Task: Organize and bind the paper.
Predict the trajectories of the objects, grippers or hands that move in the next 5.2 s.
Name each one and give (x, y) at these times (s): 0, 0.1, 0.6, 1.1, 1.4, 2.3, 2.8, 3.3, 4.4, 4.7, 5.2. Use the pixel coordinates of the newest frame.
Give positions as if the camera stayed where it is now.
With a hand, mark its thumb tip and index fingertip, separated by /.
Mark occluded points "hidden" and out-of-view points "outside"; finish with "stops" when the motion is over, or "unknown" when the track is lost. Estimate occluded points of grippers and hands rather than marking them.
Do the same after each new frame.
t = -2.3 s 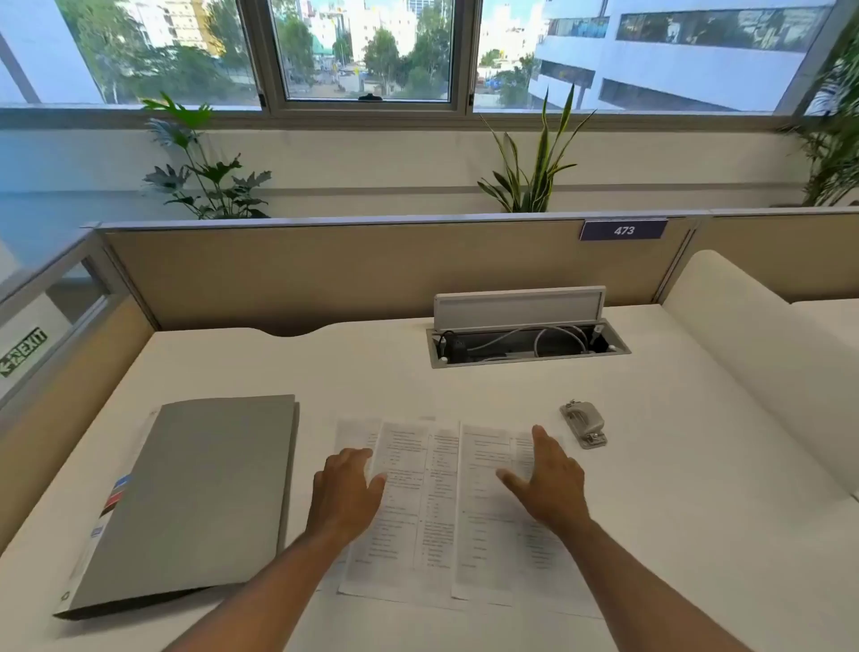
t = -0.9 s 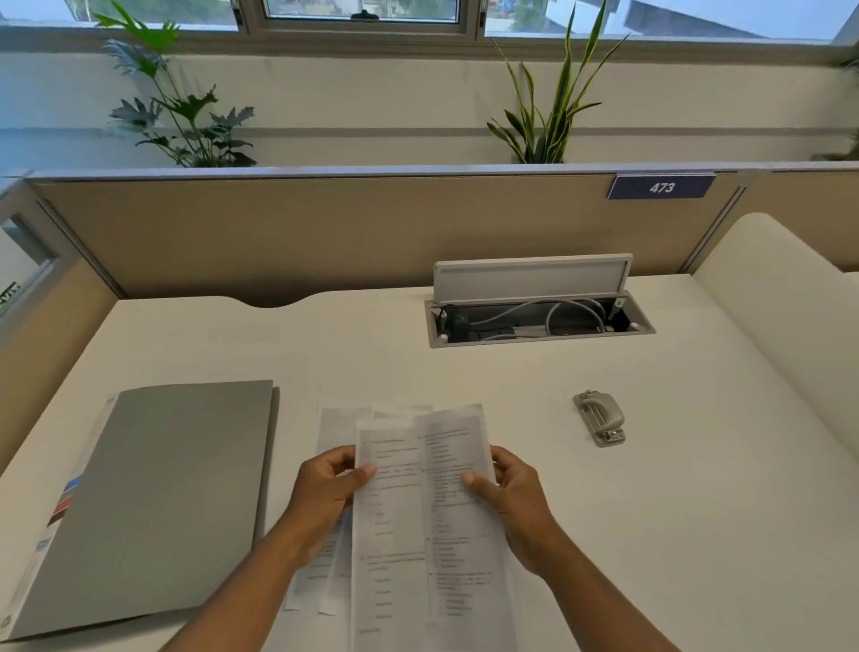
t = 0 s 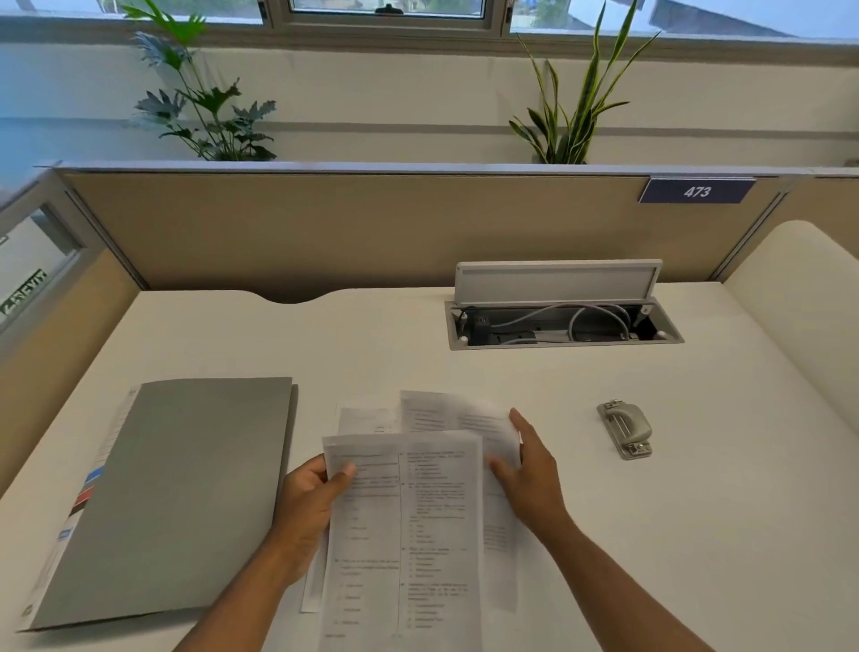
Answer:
stack of printed paper sheets: (409, 531) (414, 524) (417, 525) (477, 496) (483, 493) (432, 486) (424, 460) (433, 434) (429, 476) (430, 490) (447, 457)
left hand: (353, 466)/(360, 458) (352, 462)/(361, 453) (366, 445)/(368, 443) (365, 447)/(330, 406) (374, 452)/(349, 398) (385, 425)/(389, 416) (377, 412)/(382, 392) (370, 426)/(375, 406) (390, 415)/(394, 427) (425, 430)/(432, 413) (370, 422)/(351, 414)
right hand: (489, 458)/(513, 411) (479, 456)/(507, 413) (498, 463)/(455, 460) (524, 473)/(519, 465) (530, 470)/(526, 462) (478, 449)/(472, 439) (481, 442)/(473, 433) (492, 442)/(482, 426) (444, 404)/(443, 329) (446, 442)/(447, 416) (510, 443)/(504, 467)

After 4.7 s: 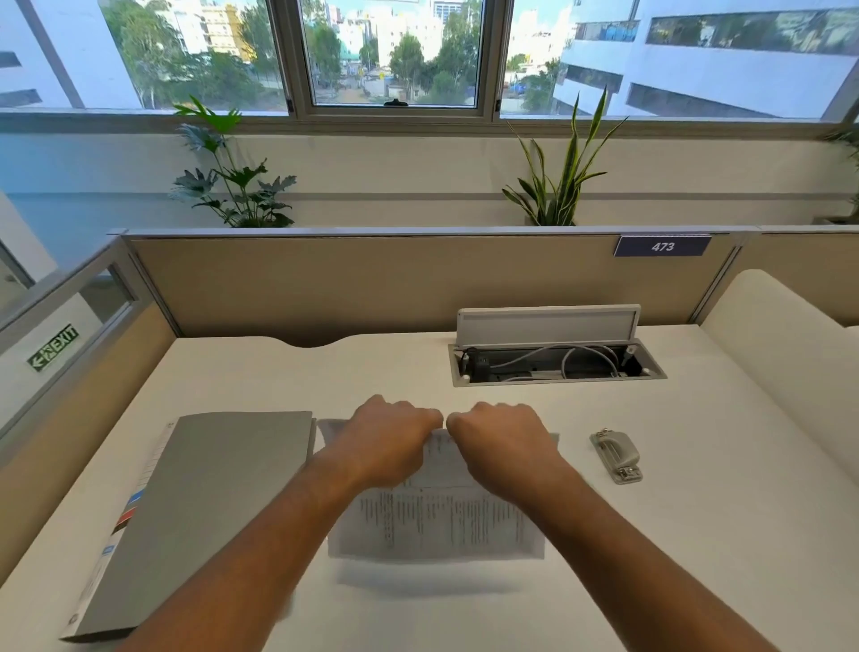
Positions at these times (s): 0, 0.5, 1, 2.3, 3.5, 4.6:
stack of printed paper sheets: (438, 491) (452, 469) (469, 493) (567, 477) stops
left hand: (433, 444)/(439, 431) (385, 440)/(367, 437) (409, 487)/(428, 477) (516, 464)/(529, 457) stops
right hand: (451, 451)/(451, 430) (506, 457)/(502, 480) (524, 485)/(513, 503) (639, 446)/(641, 462) (633, 438)/(630, 456) (620, 446)/(641, 464)

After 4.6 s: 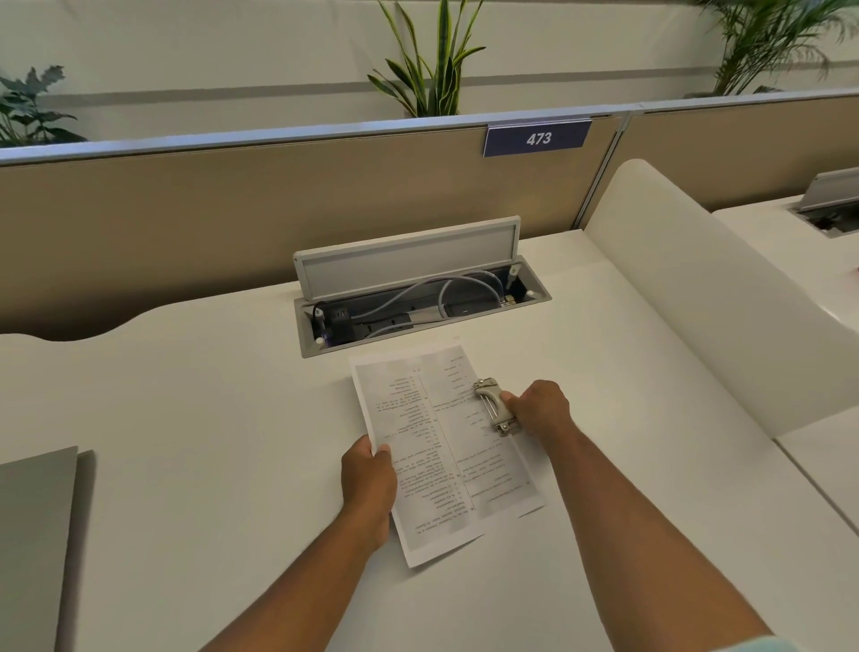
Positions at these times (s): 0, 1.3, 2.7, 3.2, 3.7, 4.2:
stack of printed paper sheets: (439, 448) (370, 450) (300, 548) (307, 496) (338, 519) (345, 520)
left hand: (382, 446)/(397, 432) (311, 467)/(328, 451) (256, 445)/(273, 444) (223, 487)/(240, 494) (245, 535)/(245, 540) (246, 537)/(252, 544)
right hand: (502, 393)/(525, 409) (532, 421)/(537, 430) (378, 458)/(376, 485) (391, 466)/(374, 482) (406, 488)/(396, 492) (409, 491)/(411, 491)

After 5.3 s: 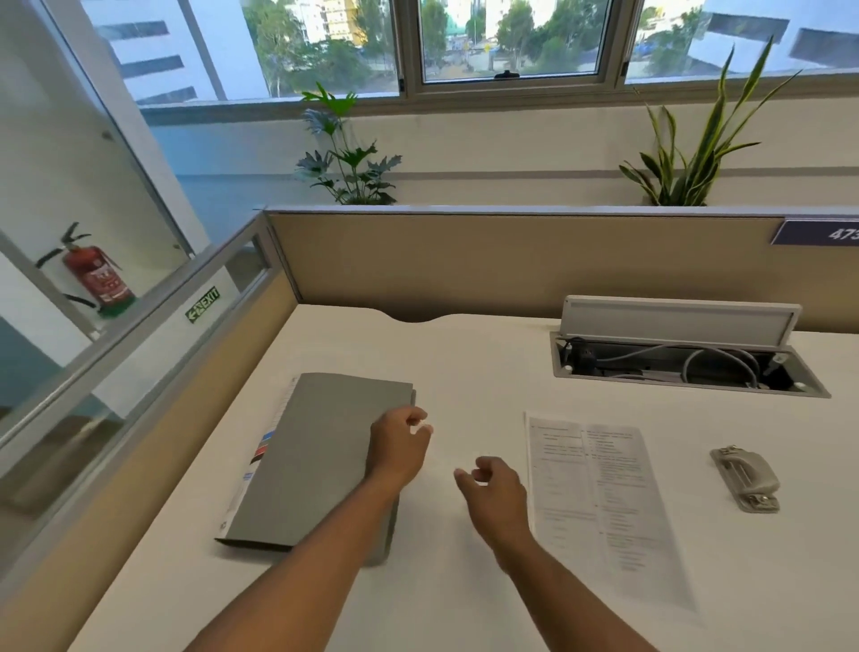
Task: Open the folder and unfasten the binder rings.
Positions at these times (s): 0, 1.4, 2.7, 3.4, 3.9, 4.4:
gray ring binder folder: (322, 460) (436, 479) (445, 475) (374, 485) stops
left hand: (425, 428)/(426, 419) (361, 474)/(367, 493) (420, 561)/(418, 492) (279, 518)/(229, 516) (294, 532)/(308, 492) (370, 514)/(370, 504)
right hand: (459, 471)/(477, 460) (496, 514)/(510, 507) (503, 531)/(484, 514) (452, 564)/(469, 547) (452, 585)/(466, 560) (392, 529)/(396, 497)

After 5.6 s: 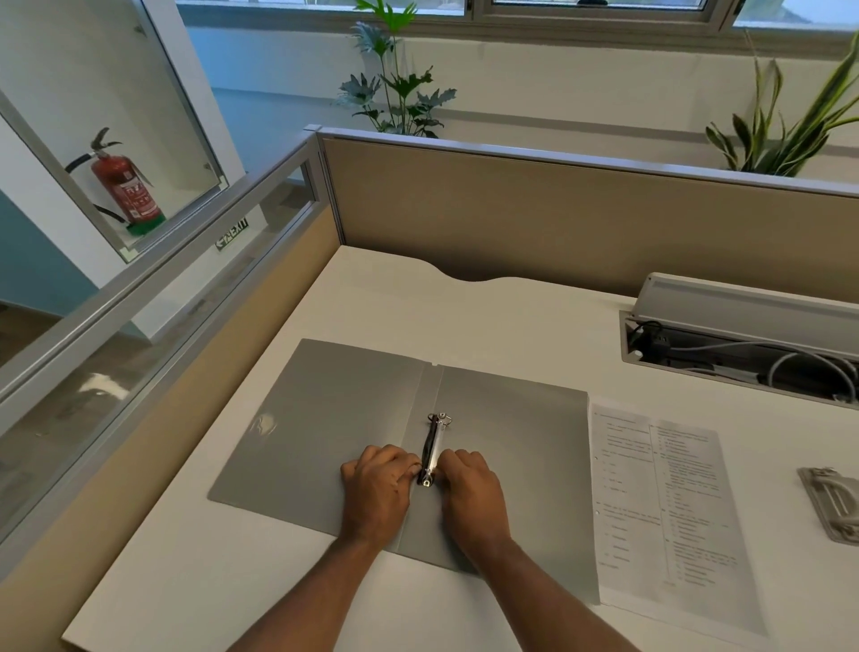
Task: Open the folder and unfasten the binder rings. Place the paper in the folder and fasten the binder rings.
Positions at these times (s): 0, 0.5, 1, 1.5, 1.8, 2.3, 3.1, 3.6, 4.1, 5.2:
stack of printed paper sheets: (668, 508) (668, 508) (668, 508) (668, 508) (668, 508) (668, 508) (676, 515) (729, 497) (714, 493) (489, 442)
left hand: (411, 469)/(417, 470) (411, 467)/(415, 462) (415, 458)/(428, 436) (618, 562)/(629, 522) (639, 558)/(627, 501) (624, 575)/(614, 525) (626, 563)/(615, 513) (613, 458)/(611, 447) (618, 449)/(642, 446) (417, 429)/(427, 426)
right hand: (451, 484)/(443, 486) (442, 472)/(443, 458) (467, 467)/(479, 448) (686, 476)/(708, 453) (709, 464)/(732, 431) (698, 461)/(719, 413) (729, 510)/(717, 500) (797, 504)/(784, 489) (790, 486)/(774, 469) (536, 426)/(529, 417)

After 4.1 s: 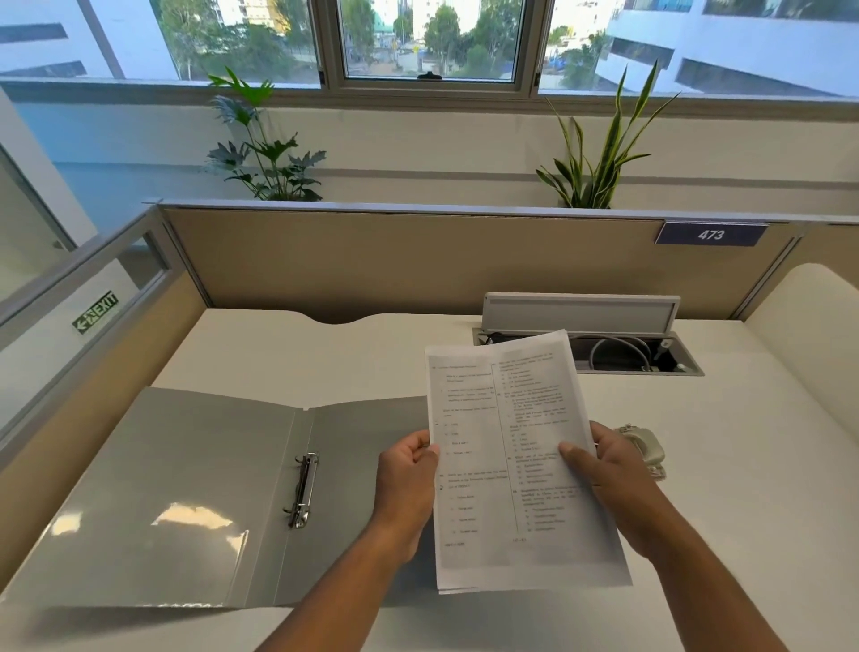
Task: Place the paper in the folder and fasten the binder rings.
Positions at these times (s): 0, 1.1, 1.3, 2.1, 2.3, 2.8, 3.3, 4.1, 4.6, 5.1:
stack of printed paper sheets: (517, 464) (348, 469) (348, 472) (350, 475) (351, 478) (345, 472) (348, 470) (359, 478) stops
left hand: (439, 446)/(456, 438) (278, 474)/(288, 468) (282, 475)/(286, 472) (294, 478)/(298, 475) (295, 480)/(299, 474) (292, 475)/(298, 471) (293, 469)/(298, 468) (306, 479)/(310, 465) (296, 499)/(304, 485) (288, 520)/(296, 508)
right hand: (563, 443)/(555, 433) (379, 443)/(373, 436) (376, 445)/(371, 439) (371, 440)/(369, 435) (375, 444)/(371, 437) (366, 437)/(362, 431) (370, 437)/(366, 429) (385, 446)/(381, 436) (371, 468)/(378, 442) (363, 475)/(372, 439)

